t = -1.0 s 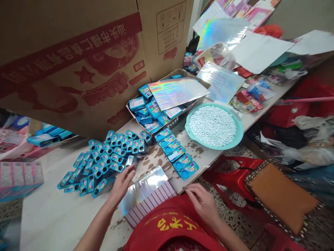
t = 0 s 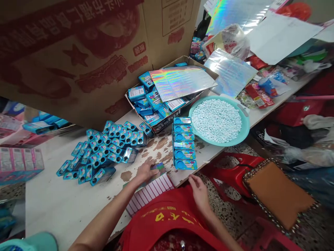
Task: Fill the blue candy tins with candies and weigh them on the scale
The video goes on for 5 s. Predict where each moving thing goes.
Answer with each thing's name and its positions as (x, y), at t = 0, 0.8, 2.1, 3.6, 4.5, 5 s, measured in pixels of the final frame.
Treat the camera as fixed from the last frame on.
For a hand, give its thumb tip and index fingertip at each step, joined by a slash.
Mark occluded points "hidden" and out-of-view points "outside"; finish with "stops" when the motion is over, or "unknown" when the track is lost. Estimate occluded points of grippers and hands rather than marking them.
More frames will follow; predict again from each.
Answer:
holographic sticker sheet: (149, 190) (146, 191) (143, 194) (142, 185) (148, 189) (146, 189)
left hand: (158, 169)/(155, 166) (156, 169)/(158, 167) (156, 168)/(155, 176) (174, 161)/(175, 155) (155, 169)/(151, 166) (150, 166)/(149, 173)
right hand: (191, 177)/(190, 175) (161, 174)/(161, 175) (168, 177)/(159, 169) (188, 162)/(196, 161) (168, 181)/(168, 179) (161, 174)/(161, 165)

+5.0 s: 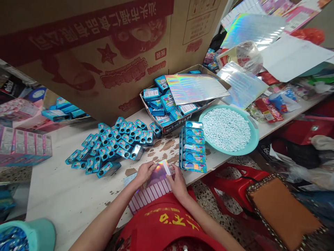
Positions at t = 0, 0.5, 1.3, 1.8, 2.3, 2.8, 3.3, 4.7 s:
holographic sticker strip: hidden hidden (190, 166) (190, 163) (194, 155) stops
left hand: (157, 164)/(155, 171) (157, 166)/(154, 174) (177, 162)/(177, 166) (187, 162)/(186, 167) (187, 152)/(186, 150) (187, 151)/(182, 152) (154, 163)/(151, 162) (153, 167)/(151, 173)
right hand: (167, 174)/(168, 165) (162, 175)/(160, 170) (195, 164)/(194, 166) (193, 161)/(192, 166) (199, 154)/(201, 156) (200, 154)/(203, 154) (213, 159)/(215, 157) (160, 175)/(155, 168)

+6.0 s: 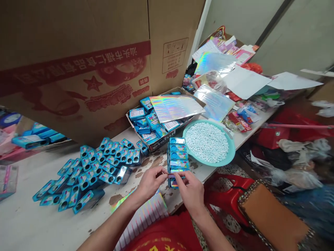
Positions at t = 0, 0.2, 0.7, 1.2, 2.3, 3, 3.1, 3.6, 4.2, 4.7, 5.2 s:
holographic sticker sheet: (140, 215) (140, 215) (140, 215) (140, 215) (134, 216) (134, 215) (134, 215) (142, 205) stops
holographic sticker strip: (172, 175) (174, 161) (176, 155) (179, 154) hidden hidden hidden hidden hidden hidden hidden
holographic sticker strip: hidden hidden hidden hidden hidden hidden (141, 192) (149, 192) (170, 164) (175, 147) (177, 148)
left hand: (168, 174)/(167, 178) (168, 159)/(168, 157) (170, 152)/(171, 151) (165, 164)/(165, 160) (138, 190)/(142, 193) (138, 189)/(138, 195) (137, 188)/(138, 193) (147, 191)/(152, 182) (165, 163)/(167, 160) (170, 145)/(170, 144) (169, 153)/(168, 151)
right hand: (177, 173)/(176, 178) (180, 159)/(179, 164) (181, 154)/(181, 156) (188, 152)/(189, 150) (145, 197)/(139, 187) (145, 199)/(140, 193) (144, 200)/(142, 199) (152, 190)/(153, 195) (175, 161)/(175, 165) (180, 146)/(181, 147) (182, 146)/(185, 145)

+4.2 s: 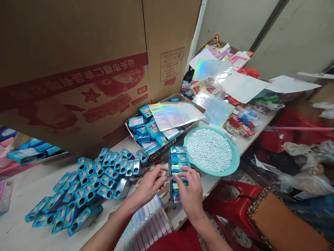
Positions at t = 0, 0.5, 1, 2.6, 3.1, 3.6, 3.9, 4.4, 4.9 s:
holographic sticker sheet: (144, 225) (144, 225) (144, 225) (137, 235) (138, 233) (148, 211) stops
holographic sticker strip: (171, 178) (177, 157) (178, 157) hidden hidden hidden hidden hidden hidden
holographic sticker strip: hidden hidden hidden hidden (142, 225) (156, 197) (169, 171) (175, 150) (175, 149)
left hand: (166, 176)/(168, 173) (171, 156)/(171, 154) (170, 164)/(169, 160) (132, 211)/(131, 215) (131, 207)/(132, 209) (154, 195)/(158, 201) (164, 169)/(165, 168) (169, 150)/(169, 147) (169, 149)/(169, 146)
right hand: (177, 175)/(177, 178) (181, 156)/(182, 157) (184, 156)/(186, 154) (139, 221)/(136, 209) (144, 220)/(146, 225) (161, 193)/(162, 198) (175, 170)/(176, 173) (180, 148)/(180, 151) (180, 148)/(180, 151)

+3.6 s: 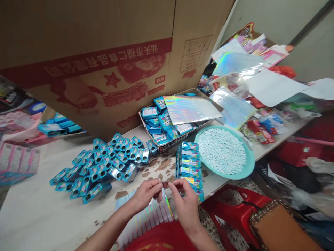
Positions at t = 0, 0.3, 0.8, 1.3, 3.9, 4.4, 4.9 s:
holographic sticker sheet: (144, 215) (144, 215) (144, 215) (144, 215) (144, 215) (121, 225) (149, 215)
upper batch of blue candy tins: (190, 169) (190, 169) (190, 169) (190, 169) outside outside outside
holographic sticker strip: (165, 185) (180, 163) (188, 144) (187, 143) hidden hidden hidden
left hand: (164, 183)/(167, 189) (176, 160)/(176, 160) (182, 144)/(182, 140) (182, 142)/(182, 139) (63, 246)/(47, 244) (155, 187)/(158, 184) (156, 190)/(154, 183)
right hand: (171, 182)/(172, 186) (187, 163)/(187, 166) (193, 143)/(192, 146) (193, 143)/(192, 146) (67, 250)/(69, 249) (168, 197)/(166, 194) (180, 205)/(179, 204)

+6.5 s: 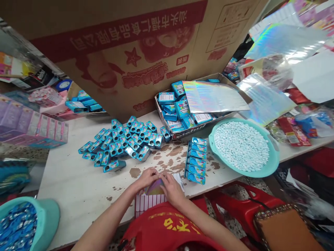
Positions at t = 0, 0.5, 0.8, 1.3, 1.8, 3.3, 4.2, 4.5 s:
holographic sticker strip: hidden (164, 187) (173, 180) (190, 180) (192, 176) (195, 178) stops
left hand: (159, 175)/(158, 179) (156, 174)/(157, 177) (169, 175)/(172, 168) (187, 180)/(187, 181) (186, 172)/(189, 171) (195, 191)/(188, 171) (152, 172)/(154, 171) (152, 172)/(154, 172)
right hand: (163, 185)/(158, 175) (168, 183)/(168, 186) (176, 178)/(180, 182) (194, 181)/(195, 187) (196, 175)/(197, 179) (199, 174)/(202, 175) (159, 181)/(154, 175) (161, 180)/(159, 181)

